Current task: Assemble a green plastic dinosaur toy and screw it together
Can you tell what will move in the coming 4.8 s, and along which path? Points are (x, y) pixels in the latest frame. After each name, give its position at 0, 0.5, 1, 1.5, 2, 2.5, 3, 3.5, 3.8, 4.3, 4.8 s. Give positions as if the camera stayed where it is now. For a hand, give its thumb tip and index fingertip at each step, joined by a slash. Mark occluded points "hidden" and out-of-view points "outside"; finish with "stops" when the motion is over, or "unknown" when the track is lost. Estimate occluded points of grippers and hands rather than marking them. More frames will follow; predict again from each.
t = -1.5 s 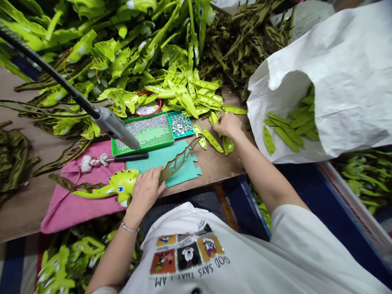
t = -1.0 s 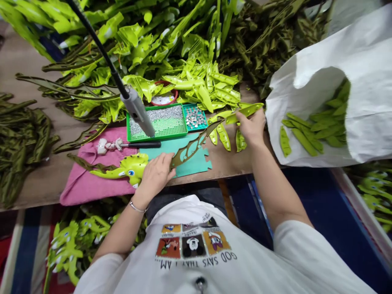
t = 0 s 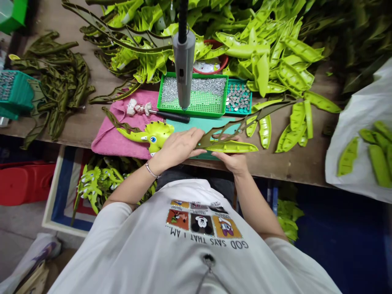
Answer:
green dinosaur toy with dark wings: (164, 137) (164, 140) (167, 141) (165, 140) (169, 141) (167, 141) (167, 140) (166, 139) (168, 136) (165, 135) (164, 128)
lime green plastic wing shell: (233, 148) (232, 140) (223, 142) (223, 136) (218, 142) hidden hidden hidden hidden hidden hidden
lime green plastic wing shell: (265, 131) (265, 131) (265, 131) (265, 131) (282, 114) (208, 145) (208, 147) (217, 141) (216, 139) (213, 141) (233, 135)
left hand: (204, 151)/(200, 138) (204, 160)/(206, 135) (199, 153)/(206, 135) (200, 151)/(202, 136) (211, 134)/(202, 146) (210, 128)/(205, 146) (211, 131)/(205, 150) (205, 152)/(198, 147) (206, 152)/(202, 146) (198, 152)/(203, 141) (194, 141)/(209, 115)
right hand: (212, 153)/(222, 144) (205, 154)/(211, 142) (205, 155)/(210, 143) (226, 141)/(229, 133) (269, 122)/(272, 110) (207, 151)/(204, 140) (206, 152)/(204, 143) (219, 145)/(228, 130) (231, 134)/(230, 137) (231, 134)/(235, 139) (201, 141)/(197, 134)

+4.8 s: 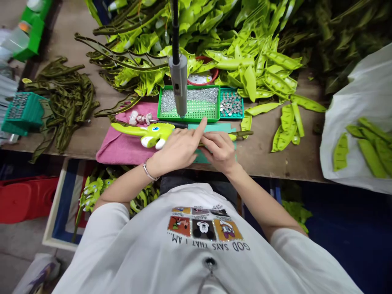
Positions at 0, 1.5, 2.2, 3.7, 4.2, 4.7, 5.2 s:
green dinosaur toy with dark wings: (164, 136) (165, 150) (194, 143) (191, 140) stops
lime green plastic wing shell: (228, 137) (213, 150) (239, 135) (249, 134) stops
left hand: (193, 145)/(204, 121) (146, 155)/(153, 138) (176, 147)/(184, 132) (190, 126)/(197, 120) (180, 139)/(187, 132) (181, 148)/(186, 141) (174, 154)/(179, 147)
right hand: (199, 145)/(195, 138) (224, 145)/(215, 139) (221, 101)/(212, 97) (205, 122)/(214, 115) (201, 133)/(208, 130) (189, 144)/(189, 146) (181, 150)/(182, 153)

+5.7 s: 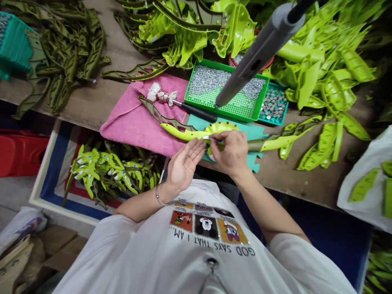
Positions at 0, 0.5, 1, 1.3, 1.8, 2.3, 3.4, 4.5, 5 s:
green dinosaur toy with dark wings: (220, 132) (220, 132) (220, 132) (220, 132) (220, 132) (220, 132) (220, 132) (214, 147) (213, 146)
gray electric screwdriver: (260, 54) (260, 54) (260, 54) (260, 54) (260, 54) (260, 54) (260, 54) (242, 111) hidden
left hand: (187, 146)/(197, 137) (185, 147)/(194, 137) (173, 144)/(180, 133) (173, 144)/(176, 130) (154, 141)/(154, 128) (149, 141)/(155, 129) (200, 156)/(200, 150) (187, 130)/(174, 132) (187, 130)/(174, 131)
right hand: (212, 137)/(215, 139) (201, 145)/(204, 145) (193, 134)/(194, 136) (185, 144)/(186, 144) (168, 125)/(167, 126) (162, 136)/(162, 136) (218, 158)/(218, 161) (194, 120)/(199, 111) unknown

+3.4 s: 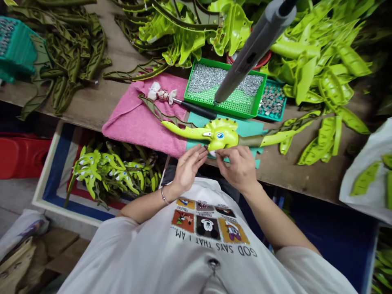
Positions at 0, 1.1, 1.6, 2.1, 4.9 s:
green dinosaur toy with dark wings: (223, 136) (212, 143) (211, 143) (209, 143) (222, 138)
gray electric screwdriver: (254, 51) (241, 103) hidden hidden (321, 104)
left hand: (200, 152)/(201, 147) (187, 127)/(175, 130) (187, 126)/(174, 129) (187, 126)/(173, 130) (191, 126)/(173, 127)
right hand: (218, 153)/(218, 156) (194, 115)/(199, 107) unknown

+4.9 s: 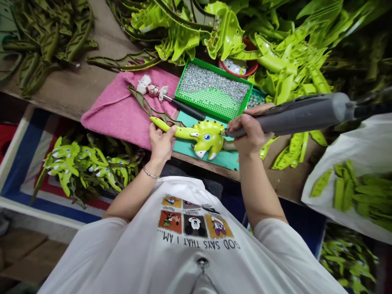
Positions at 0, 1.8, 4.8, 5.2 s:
green dinosaur toy with dark wings: (208, 139) (208, 136) (169, 128) (169, 129)
gray electric screwdriver: (294, 116) (323, 80) hidden (274, 115)
left hand: (179, 125)/(161, 124) (206, 154)/(206, 123) (202, 146)/(201, 127) (202, 145)/(201, 127)
right hand: (247, 113)/(248, 115) (271, 80)/(263, 83) unknown

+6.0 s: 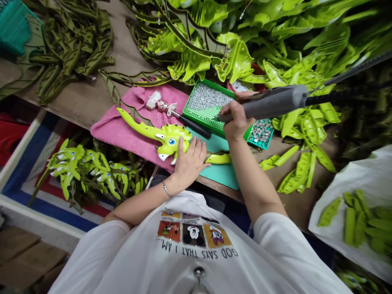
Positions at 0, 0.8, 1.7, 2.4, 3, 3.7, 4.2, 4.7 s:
green dinosaur toy with dark wings: (175, 142) (175, 143) (175, 143) (175, 142) (174, 142) (176, 142) (173, 142) (120, 173)
lime green plastic wing shell: (219, 159) (220, 159) (216, 160) (221, 159) (226, 158) (227, 159) (224, 159) (164, 141)
gray electric screwdriver: (266, 105) (316, 148) (293, 154) (261, 98) (328, 180) (314, 151) (277, 108) (246, 93)
left hand: (208, 163)/(204, 143) (208, 163)/(205, 144) (208, 163)/(205, 143) (210, 164)/(212, 145) (212, 160)/(222, 154) (213, 163)/(222, 155) (150, 137)/(166, 121) (111, 176)/(95, 158)
right hand: (234, 102)/(228, 105) (249, 141)/(252, 135) (238, 145)/(241, 135) (229, 98)/(229, 100) (270, 161)/(262, 163) (256, 152)/(260, 143) (234, 128)/(250, 122) unknown

